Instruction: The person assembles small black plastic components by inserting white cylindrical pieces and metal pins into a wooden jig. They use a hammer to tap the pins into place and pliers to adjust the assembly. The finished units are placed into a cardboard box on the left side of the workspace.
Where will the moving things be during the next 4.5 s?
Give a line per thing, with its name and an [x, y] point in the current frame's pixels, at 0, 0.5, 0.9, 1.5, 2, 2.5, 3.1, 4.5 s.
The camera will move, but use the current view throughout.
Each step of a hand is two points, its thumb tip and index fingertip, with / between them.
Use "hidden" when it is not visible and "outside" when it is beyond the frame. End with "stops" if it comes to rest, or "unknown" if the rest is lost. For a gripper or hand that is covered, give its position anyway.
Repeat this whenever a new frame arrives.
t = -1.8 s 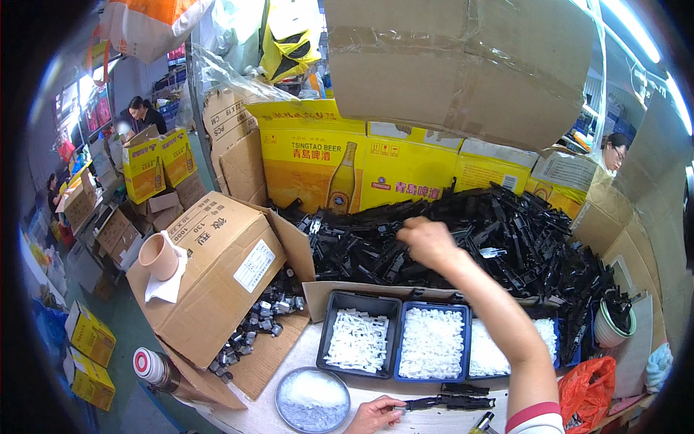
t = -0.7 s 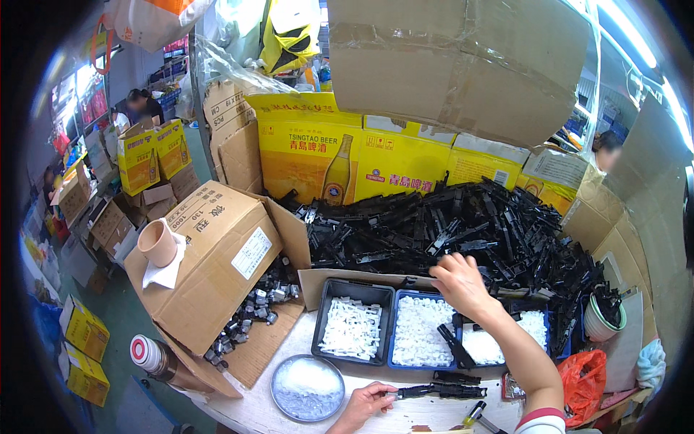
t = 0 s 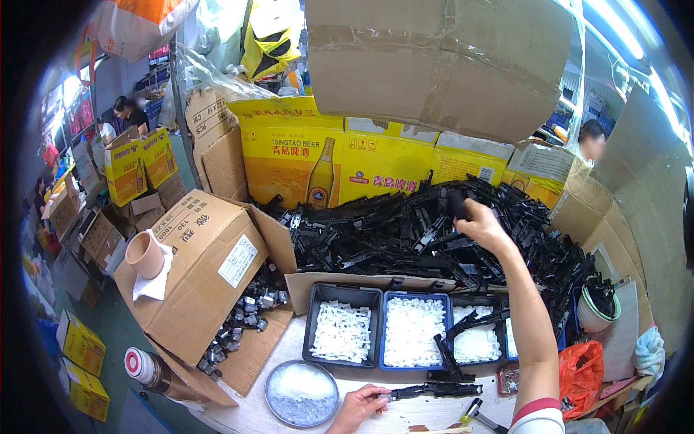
bunch of black plastic components: hidden hidden hidden hidden hidden hidden [276, 242] [430, 314]
left hand: [388, 399]/[386, 389] [387, 400]/[385, 390] [390, 401]/[389, 392] [388, 400]/[389, 396] [377, 398]/[377, 399] [386, 403]/[386, 405] [382, 402]/[385, 402] [385, 393]/[387, 385]
right hand: [457, 224]/[461, 216] [430, 246]/[436, 236] [426, 273]/[427, 263] [311, 234]/[308, 222] [265, 239]/[262, 232] [276, 258]/[273, 237] [276, 259]/[273, 243] [439, 310]/[427, 295]

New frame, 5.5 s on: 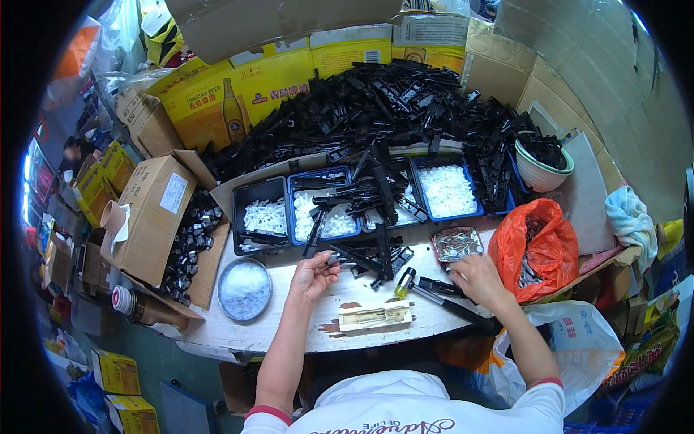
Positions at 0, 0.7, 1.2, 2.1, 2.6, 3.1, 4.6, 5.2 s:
small grey metal cap: [332, 260] [354, 285] [348, 294] [338, 311] [345, 315] [352, 320] hidden hidden
black plastic slide component: hidden [397, 273] [389, 268] [366, 317] [359, 319] stops
yellow-handled pliers: hidden [468, 267] [473, 269] [477, 280] stops
left hand: [327, 253]/[331, 254] [349, 280]/[355, 275] [370, 276]/[370, 268] [334, 311]/[335, 302] [354, 317]/[351, 314] [344, 291]/[344, 292] [353, 301]/[356, 293] [360, 313]/[362, 303]
right hand: [452, 277]/[454, 271] [467, 273]/[470, 268] [467, 300]/[467, 286] [372, 333]/[358, 319] [373, 317]/[367, 307] [393, 301]/[390, 295] [437, 261]/[434, 257] [372, 308]/[374, 305]

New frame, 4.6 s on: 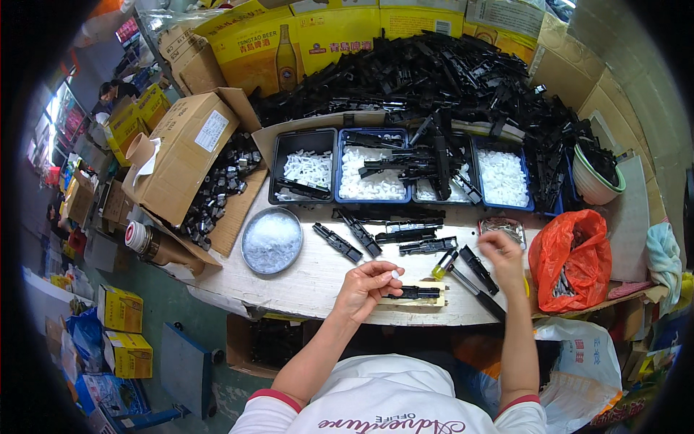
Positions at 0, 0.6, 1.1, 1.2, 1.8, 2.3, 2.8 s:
small white cylindrical piece: [395, 275] [401, 286] [399, 287] [399, 287] [392, 284] [387, 289] hidden
left hand: [388, 273]/[393, 265] [394, 287]/[398, 277] [393, 289]/[396, 278] [396, 290]/[398, 278] [391, 290]/[394, 277] [387, 294]/[390, 281] [427, 247]/[422, 244]
right hand: [480, 248]/[479, 243] [408, 284]/[411, 282] [406, 286]/[408, 285] [404, 286]/[405, 285] [397, 286]/[399, 283] [401, 291]/[400, 288] [486, 255]/[486, 251]

